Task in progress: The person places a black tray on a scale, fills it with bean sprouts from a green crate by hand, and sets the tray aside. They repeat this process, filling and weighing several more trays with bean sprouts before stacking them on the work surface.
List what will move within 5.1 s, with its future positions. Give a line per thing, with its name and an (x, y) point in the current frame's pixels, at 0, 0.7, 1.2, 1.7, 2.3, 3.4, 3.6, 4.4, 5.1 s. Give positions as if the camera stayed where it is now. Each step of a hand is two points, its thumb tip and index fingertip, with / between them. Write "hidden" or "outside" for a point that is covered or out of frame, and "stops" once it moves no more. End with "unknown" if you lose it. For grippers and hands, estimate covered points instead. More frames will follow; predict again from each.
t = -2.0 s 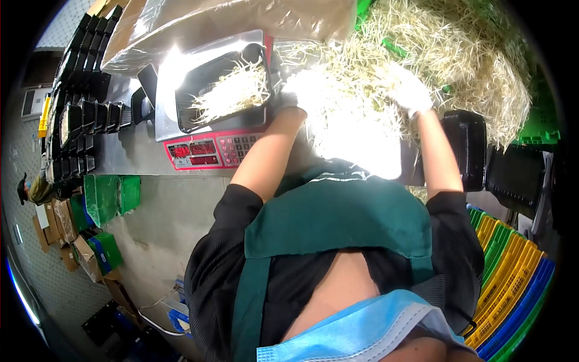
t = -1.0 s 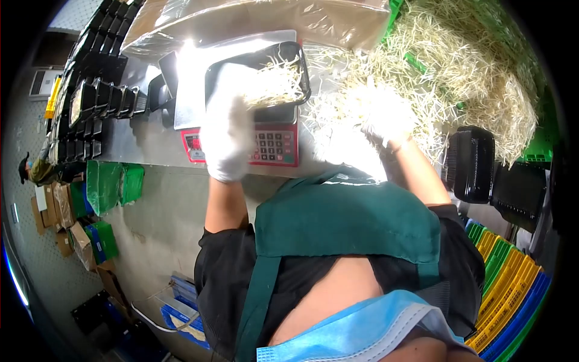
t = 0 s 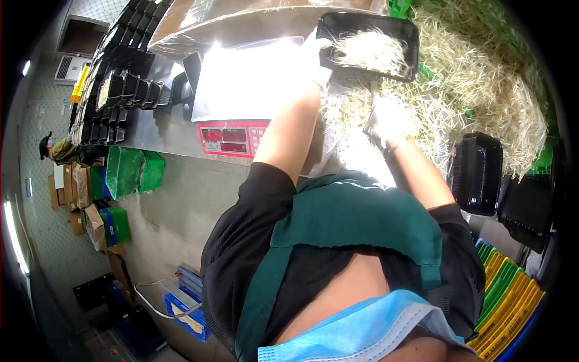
black plastic tray: (367, 47) (329, 70) (281, 83) (283, 90) (266, 88) (243, 97) (242, 88) (255, 81) (257, 88)
handful of bean sprouts: (369, 107) (306, 63) (259, 78) (273, 87) (250, 88) (243, 96) (242, 88) (264, 78) (265, 82)
left hand: (323, 42)/(321, 31) (298, 80)/(276, 44) (268, 90)/(247, 48) (273, 92)/(273, 68) (242, 100)/(238, 80) (219, 75)/(222, 57) (274, 103)/(271, 68) (270, 101)/(267, 56) (272, 100)/(262, 51)
right hand: (370, 109)/(376, 79) (299, 74)/(301, 39) (261, 100)/(259, 65) (323, 81)/(316, 69) (263, 88)/(258, 55) (323, 67)/(338, 46) (274, 89)/(266, 68) outside outside

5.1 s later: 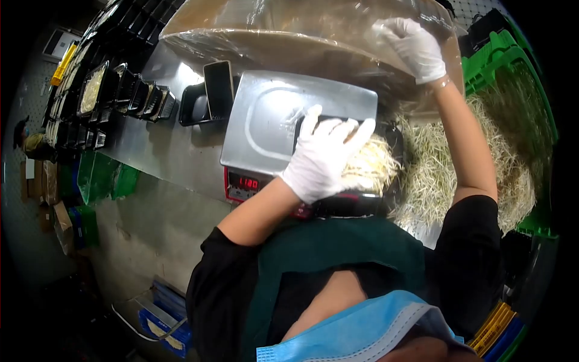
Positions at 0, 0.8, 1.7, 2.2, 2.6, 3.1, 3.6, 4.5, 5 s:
black plastic tray: (349, 165) (325, 212) (346, 151) (345, 155) (338, 150) (328, 153) (330, 151) (140, 147) (141, 125)
clear plastic lid: (362, 32) (357, 155) (346, 149) (346, 152) (339, 147) (329, 151) (330, 150) (139, 147) (139, 125)
handful of bean sprouts: (362, 163) (323, 209) (346, 151) (345, 155) (338, 150) (323, 156) (330, 151) (139, 147) (139, 125)
left hand: (366, 186)/(371, 124) (317, 181)/(336, 142) (302, 112)/(299, 101) (303, 177)/(312, 165) (283, 171)/(293, 170) (344, 215)/(345, 213) (337, 205)/(340, 220) (141, 149)/(140, 155) (146, 129)/(140, 133)
right hand: (376, 35)/(381, 25) (409, 162)/(419, 124) (388, 128)/(382, 123) (385, 183)/(376, 193) (390, 175)/(384, 178) (303, 101)/(317, 81) (450, 161)/(445, 135) (407, 180)/(407, 171) (406, 166)/(411, 157)

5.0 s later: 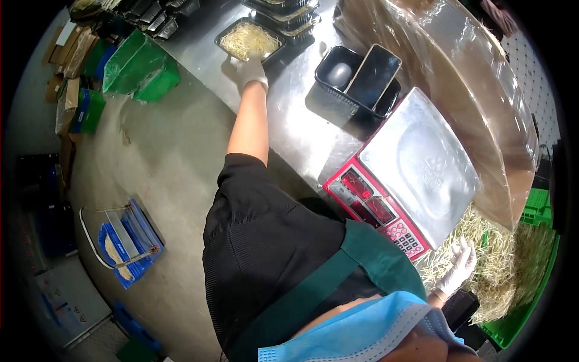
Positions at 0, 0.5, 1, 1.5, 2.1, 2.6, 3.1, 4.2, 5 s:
black plastic tray: (249, 42) (261, 35) stops
clear plastic lid: (249, 41) (263, 33) stops
black plastic tray: hidden hidden (475, 304) (454, 194) stops
handful of bean sprouts: (249, 41) (263, 33) stops
left hand: (257, 50)/(240, 49) (285, 44)/(262, 43) (463, 262)/(472, 247) (456, 196)/(443, 173) (461, 242)/(474, 226) (469, 224)/(480, 207) (472, 227)/(475, 210) (464, 252)/(466, 245) (468, 255)/(477, 233)
right hand: (470, 248)/(471, 241) (467, 315)/(470, 323) (462, 314)/(467, 312) (453, 283)/(464, 289) (471, 256)/(479, 250) (479, 248)/(480, 238) (480, 239)/(481, 230) (482, 237)/(483, 230) (467, 278)/(475, 273)

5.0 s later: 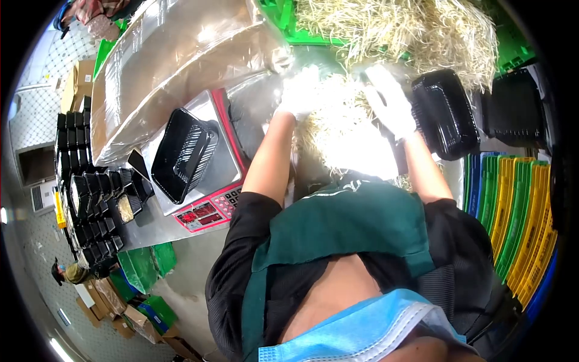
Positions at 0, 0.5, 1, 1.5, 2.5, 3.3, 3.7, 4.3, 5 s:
stack of black trays: (445, 114) (445, 114) (468, 152) (465, 161) (422, 104) (419, 116) (414, 126) stops
small heap of bean sprouts: (342, 122) (329, 113) (322, 122) (322, 122) (326, 122) (338, 120) (318, 127) (330, 126) (327, 120)
left hand: (330, 86)/(306, 64) (333, 133)/(341, 118) (411, 162)/(417, 144) (416, 221)/(412, 214) (290, 144)/(279, 122) (322, 109)/(300, 89) (319, 160)/(295, 126) (325, 148)/(294, 113) (332, 158)/(328, 135)
right hand: (370, 91)/(371, 73) (376, 121)/(381, 99) (450, 170)/(455, 185) (449, 184)/(457, 191) (466, 97)/(467, 110) (412, 97)/(419, 70) (331, 139)/(323, 111) (353, 140)/(348, 101) (313, 156)/(307, 126)

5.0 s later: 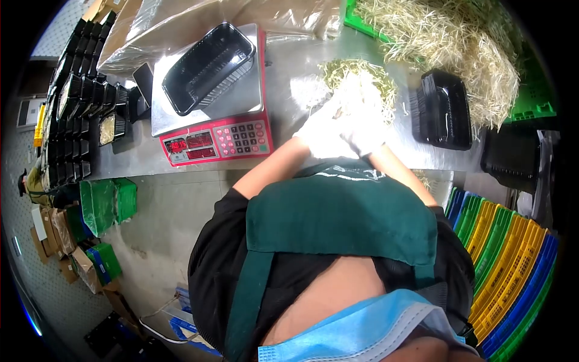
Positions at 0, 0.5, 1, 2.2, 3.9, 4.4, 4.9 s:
handful of bean sprouts: (360, 98) (455, 80) (452, 99) (460, 122) stops
left hand: (355, 125)/(359, 102) (354, 116)/(331, 77) (374, 105)/(381, 85) (343, 136)/(342, 91) (351, 121)/(353, 104) (352, 129)/(358, 109) (339, 132)/(337, 106)
right hand: (335, 119)/(342, 88) (457, 80)/(457, 61) (436, 122)/(452, 107) (368, 130)/(366, 103) (377, 113)/(374, 90) (377, 128)/(376, 106) (380, 143)/(385, 112)

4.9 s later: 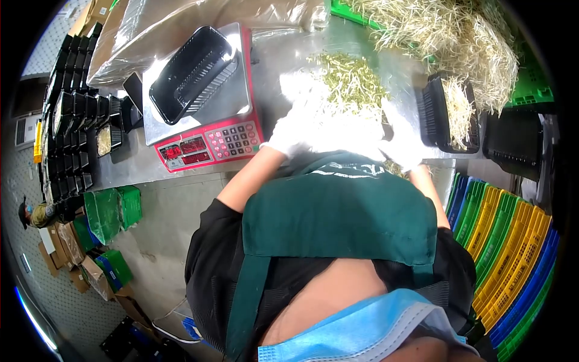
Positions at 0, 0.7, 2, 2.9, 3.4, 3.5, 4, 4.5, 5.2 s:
black plastic tray: (193, 74) (193, 74) (193, 74) (234, 67) (205, 76) stops
stack of black trays: (450, 113) (450, 113) (450, 113) (450, 113) (450, 113) (450, 113) (450, 113) (456, 107) (472, 117)
handful of bean sprouts: (458, 110) (458, 110) (458, 110) (458, 110) (458, 110) (458, 110) (458, 110) (460, 104) (478, 116)
handful of bean sprouts: hidden hidden (325, 122) (232, 73) (208, 82) stops
left hand: (332, 127)/(329, 100) (342, 131)/(344, 101) (336, 142)/(336, 125) (196, 98)/(175, 76) (338, 61)/(316, 35) (345, 66)/(328, 40) (428, 214)/(445, 176) outside outside
right hand: (377, 135)/(380, 102) (360, 123)/(359, 89) (354, 116)/(349, 96) (396, 100)/(396, 60) (346, 62)/(347, 42) (343, 61)/(338, 49) (434, 217)/(432, 218) (447, 141)/(479, 131) (440, 114)/(463, 98)

